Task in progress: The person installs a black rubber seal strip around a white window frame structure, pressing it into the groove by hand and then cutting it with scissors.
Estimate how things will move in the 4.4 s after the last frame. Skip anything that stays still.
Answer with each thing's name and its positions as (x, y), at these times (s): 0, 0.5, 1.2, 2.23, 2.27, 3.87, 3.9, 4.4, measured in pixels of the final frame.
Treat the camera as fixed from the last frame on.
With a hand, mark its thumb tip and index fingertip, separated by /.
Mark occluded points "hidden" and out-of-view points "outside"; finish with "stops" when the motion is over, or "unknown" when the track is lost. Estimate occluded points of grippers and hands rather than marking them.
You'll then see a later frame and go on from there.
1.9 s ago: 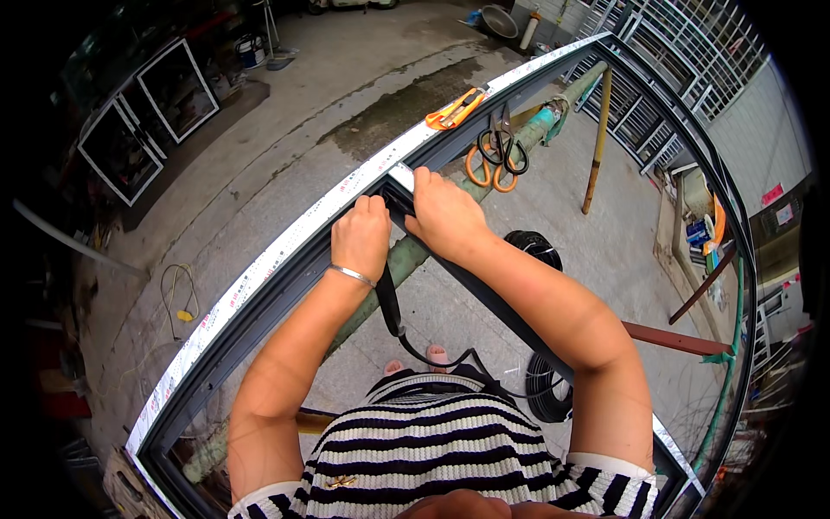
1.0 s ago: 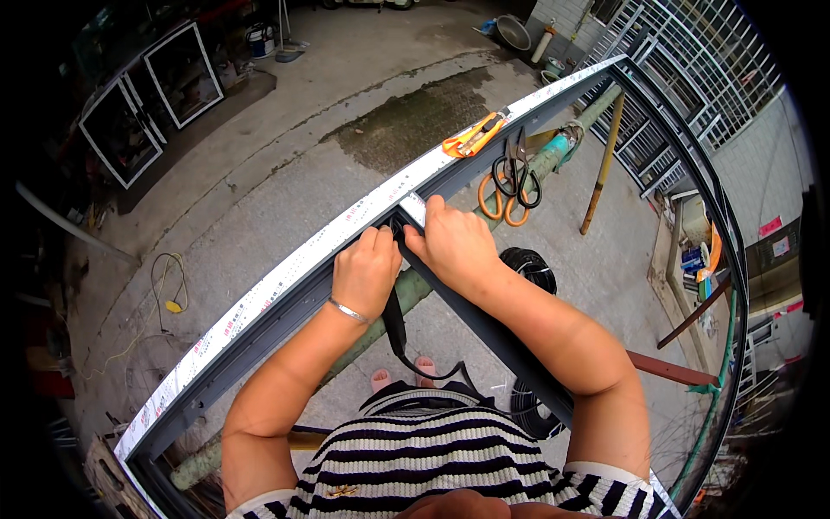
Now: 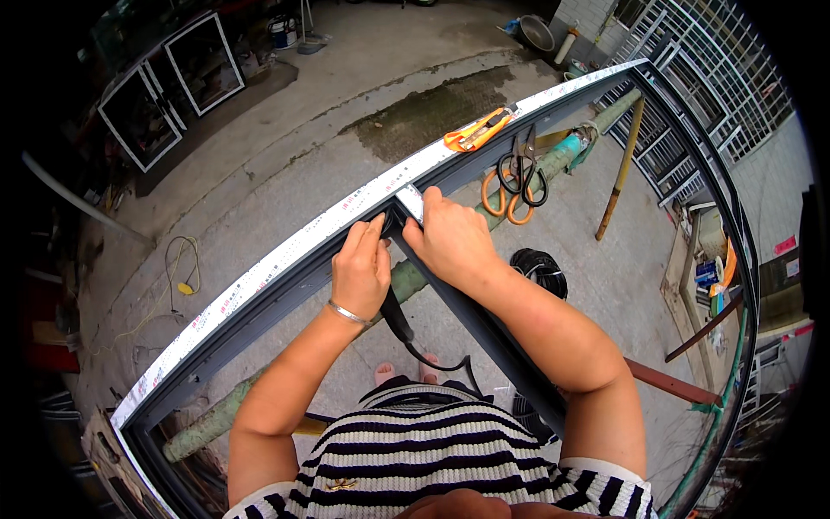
black rubber seal strip: (398, 320) (398, 323) (396, 326) (397, 320) (397, 320) (322, 311) (322, 318) (473, 438)
left hand: (380, 243)/(384, 216) (385, 247)/(383, 221) (384, 242)/(385, 218) (394, 222)/(377, 203) (395, 222)/(378, 202) (384, 356)/(381, 352) (390, 363)/(387, 359) (431, 458)/(437, 446)
right hand: (412, 221)/(435, 215) (431, 237)/(448, 218) (417, 247)/(443, 219) (403, 207)/(421, 174) (405, 207)/(422, 175) (553, 491)/(554, 487) (547, 487)/(549, 483) (517, 414)/(523, 409)

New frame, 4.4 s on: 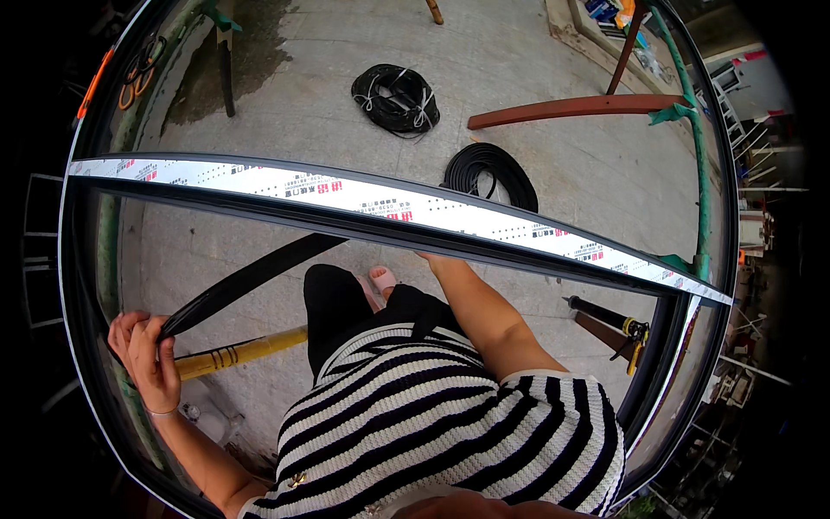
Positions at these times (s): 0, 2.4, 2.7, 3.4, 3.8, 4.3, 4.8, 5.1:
black rubber seal strip: (227, 291) (262, 489) (242, 506) (275, 410) (297, 404) (275, 489) (250, 485) (219, 428)
right hand: (411, 227)/(417, 218) (349, 409)/(314, 396) (345, 425)/(315, 416) (213, 360)/(205, 341) (259, 333)/(250, 326) (276, 449)/(287, 439) outside (137, 482)/(159, 512)

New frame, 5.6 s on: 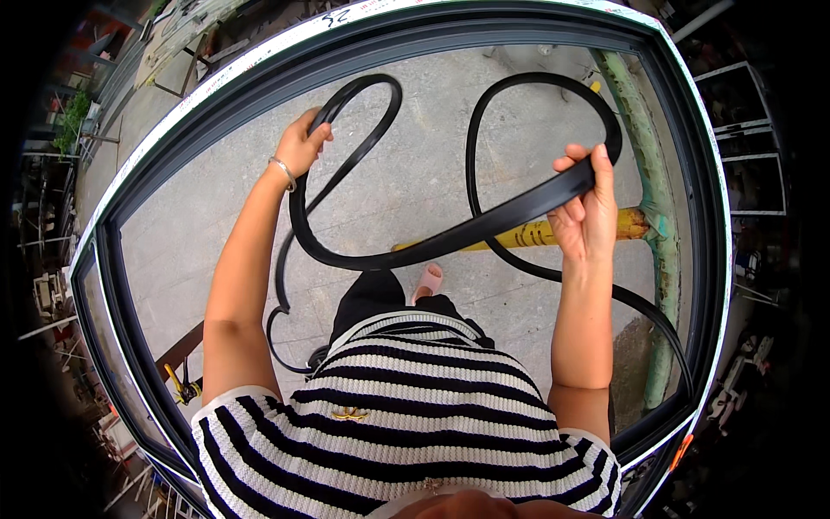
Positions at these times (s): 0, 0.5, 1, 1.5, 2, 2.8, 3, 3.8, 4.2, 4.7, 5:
black rubber seal strip: (454, 237) (433, 113) (461, 142) (619, 282) (675, 217) (696, 248) (696, 276) (694, 350) (681, 308) (683, 314) (684, 315)
left hand: (330, 125)/(330, 118) (268, 137)/(278, 143) (376, 112)/(382, 117) (523, 146)/(521, 145) (661, 196)/(658, 196) (668, 199)/(679, 187) (679, 250)/(700, 247) (699, 352)/(713, 364) (690, 370)/(705, 367) (688, 380)/(704, 373) (689, 376)/(705, 373)
right hand: (605, 151)/(568, 149) (483, 98)/(472, 95) (445, 156)/(448, 158) (617, 267)/(602, 265) (702, 283)/(679, 266) (687, 361)/(677, 355) (686, 364)/(677, 358) (686, 369)/(679, 358) (688, 360)/(681, 350) stops

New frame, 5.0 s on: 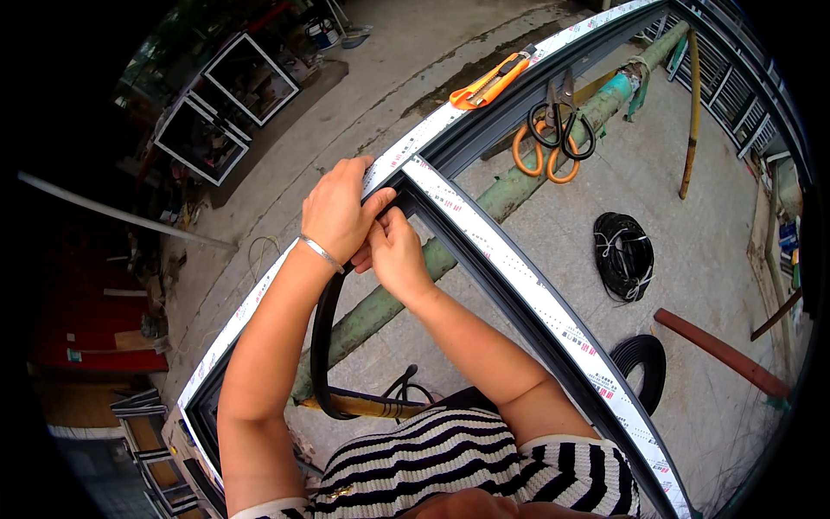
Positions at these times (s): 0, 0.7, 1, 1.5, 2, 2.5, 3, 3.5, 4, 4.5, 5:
black rubber seal strip: (323, 324) (333, 343) (332, 356) (335, 406) (340, 422) (331, 409) (347, 311) (313, 314) (306, 296) (306, 296) (310, 290)
left hand: (384, 201)/(365, 167) (379, 208)/(371, 158) (392, 192)/(372, 164) (402, 195)/(378, 172) (407, 194)/(382, 170) (399, 203)/(378, 165) (358, 361)/(330, 329) (310, 355)/(287, 329) (300, 324)/(286, 326) stops
right hand: (367, 218)/(368, 230) (404, 273)/(390, 238) (399, 275)/(391, 241) (404, 270)/(396, 237) (407, 265)/(397, 249) (403, 267)/(394, 253) (374, 249)/(387, 250) (361, 230)/(372, 250) (363, 234)/(374, 246) (361, 230)/(373, 245) (392, 215)/(413, 221)

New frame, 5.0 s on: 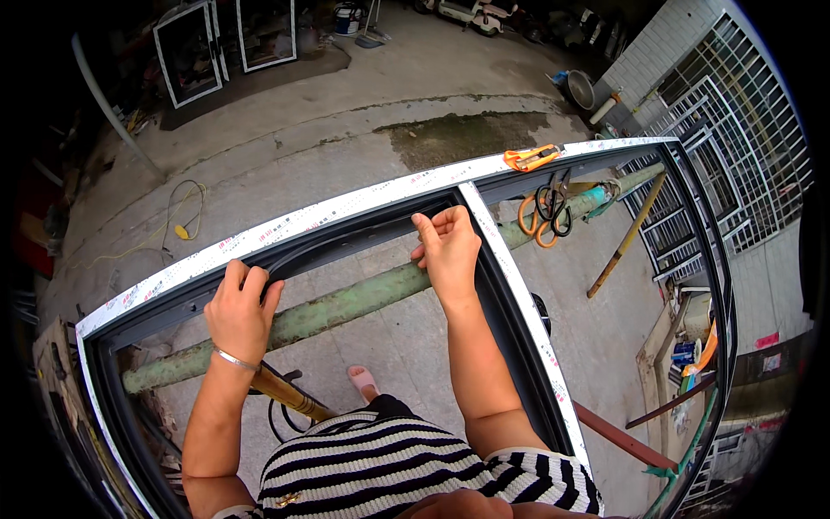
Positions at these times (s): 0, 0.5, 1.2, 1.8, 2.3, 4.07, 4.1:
black rubber seal strip: (309, 252) (303, 249) (300, 254) (296, 254) (300, 250) (370, 221) (373, 221)
left hand: (278, 287)/(261, 284) (279, 289)/(262, 285) (278, 285)/(264, 285) (273, 282)/(259, 284) (276, 273)/(270, 266) (342, 244)/(344, 190) (348, 243)/(350, 188)
right hand: (416, 216)/(430, 229) (412, 206)/(423, 218) (411, 221)/(417, 215) (413, 221)/(418, 216) (398, 229)/(404, 217) (407, 220)/(410, 166) (406, 219)/(408, 166)

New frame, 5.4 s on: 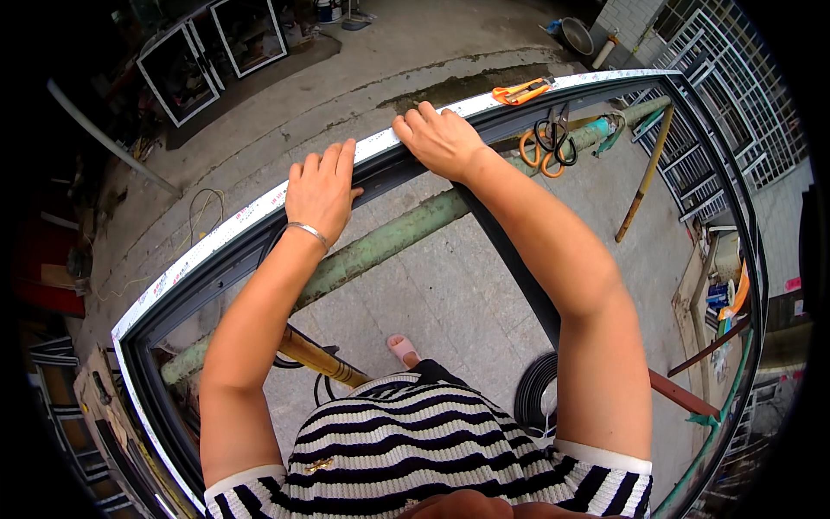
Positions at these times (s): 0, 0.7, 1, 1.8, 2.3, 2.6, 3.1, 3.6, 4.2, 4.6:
black rubber seal strip: (275, 240) (277, 235) (260, 261) (261, 253) (266, 351) (264, 351) (269, 352) (264, 316) (271, 343) (277, 333)
left hand: (355, 189)/(352, 139) (404, 159)/(406, 113) (422, 140)/(425, 103) (428, 139)/(429, 103) (407, 140)/(422, 84) (405, 151)/(413, 98) (411, 147)/(419, 101) (287, 267)/(260, 255) (304, 223)/(292, 229) (307, 227)/(289, 233)
right hand: (413, 141)/(408, 127) (454, 159)/(473, 96) (446, 148)/(474, 97) (460, 143)/(478, 97) (465, 142)/(487, 137) (454, 138)/(477, 139) (454, 138)/(485, 126) (450, 144)/(477, 130) (450, 143)/(478, 132) (452, 151)/(475, 128)

